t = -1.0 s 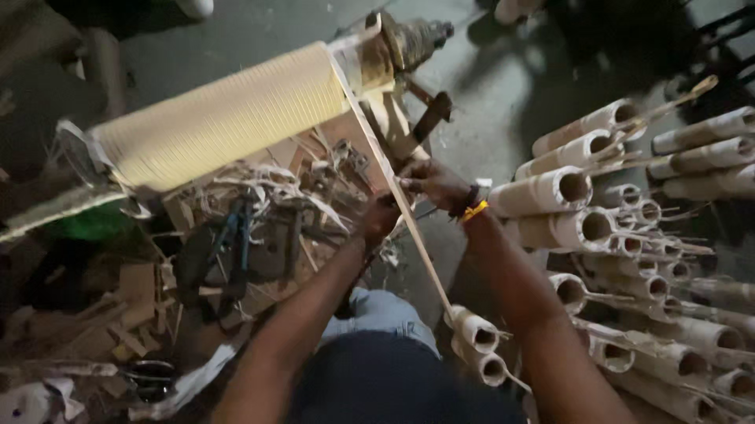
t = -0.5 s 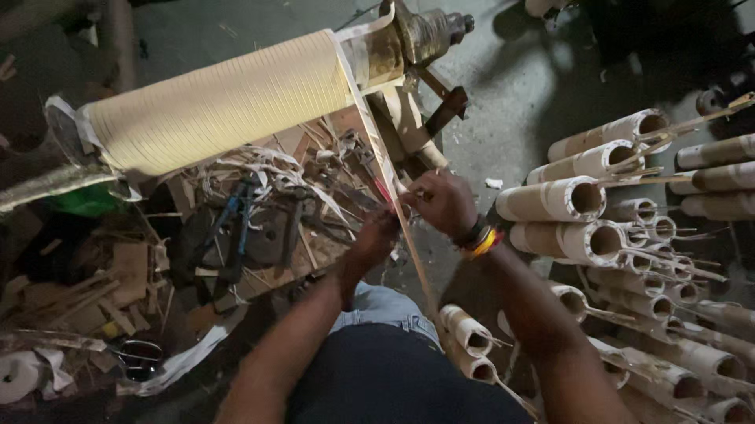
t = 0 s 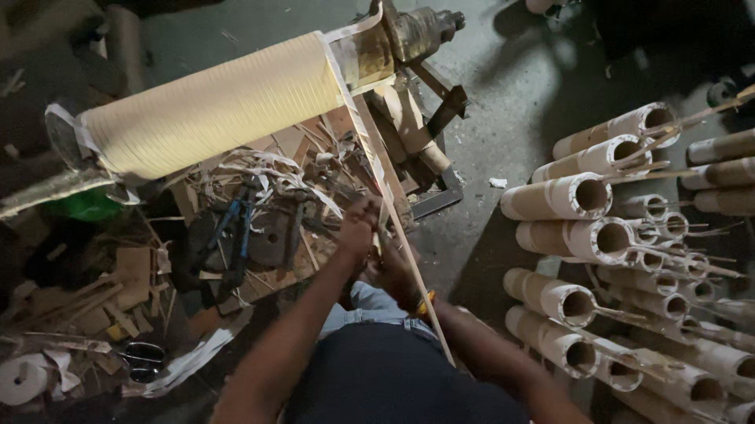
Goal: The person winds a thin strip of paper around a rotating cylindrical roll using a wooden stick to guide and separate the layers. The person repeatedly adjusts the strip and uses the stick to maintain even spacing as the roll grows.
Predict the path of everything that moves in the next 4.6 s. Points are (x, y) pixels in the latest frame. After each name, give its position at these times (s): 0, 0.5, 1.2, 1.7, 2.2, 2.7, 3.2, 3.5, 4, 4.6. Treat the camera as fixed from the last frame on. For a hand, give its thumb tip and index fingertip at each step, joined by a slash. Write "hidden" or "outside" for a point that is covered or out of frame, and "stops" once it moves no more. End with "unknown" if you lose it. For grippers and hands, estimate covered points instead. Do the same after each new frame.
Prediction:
white cloth tape strip: (377, 239) (384, 240) (380, 227) (413, 278) (444, 267) (432, 304) (394, 280) (386, 263) (417, 295) (458, 289)
left hand: (378, 211)/(388, 197) (384, 217)/(390, 221) (377, 245)/(375, 255) (423, 299)/(409, 299) (395, 214)/(377, 224) (388, 242)/(390, 242) (387, 255)/(384, 253) (388, 280)/(380, 284) (427, 312)/(417, 313) (396, 235)/(390, 235)
right hand: (370, 252)/(380, 224) (423, 242)/(421, 238) (399, 209)/(394, 208) (401, 240)/(402, 229) (400, 240)/(402, 236) (398, 256)/(388, 266) (422, 259)/(409, 261) (413, 264)/(408, 254) (415, 269)/(413, 254) (421, 252)/(412, 258)

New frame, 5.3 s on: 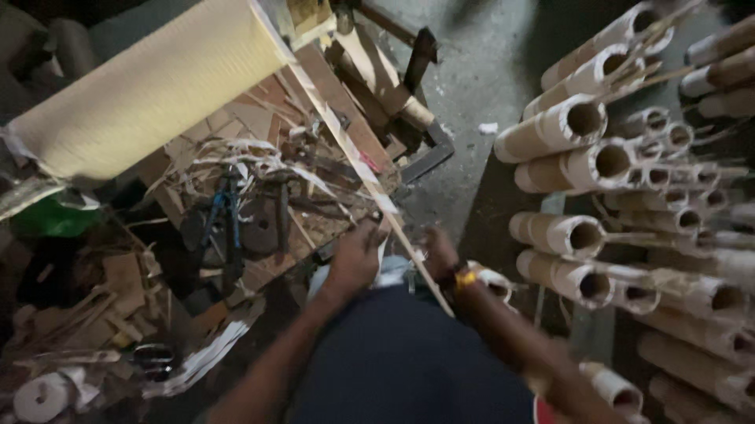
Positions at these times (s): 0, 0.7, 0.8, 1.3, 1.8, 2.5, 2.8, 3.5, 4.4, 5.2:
white cloth tape strip: (383, 241) (380, 239) (380, 240) (429, 274) (400, 227) (394, 242) (426, 254) (397, 257) (400, 245) (397, 261)
left hand: (383, 235)/(383, 232) (379, 259)/(375, 260) (378, 261)/(375, 266) (427, 261)/(416, 264) (394, 227)/(396, 226) (398, 255)/(387, 259) (397, 258)/(385, 264) (399, 261)/(389, 277) (409, 261)/(415, 257) (408, 280)/(396, 267)
right hand: (407, 231)/(397, 235) (402, 223)/(393, 227) (402, 222)/(393, 221) (402, 230)/(399, 224) (389, 254)/(378, 262) (397, 260)/(405, 238) (407, 235)/(402, 251) (412, 269)/(412, 249) (408, 263)/(408, 274) (423, 267)/(418, 281)

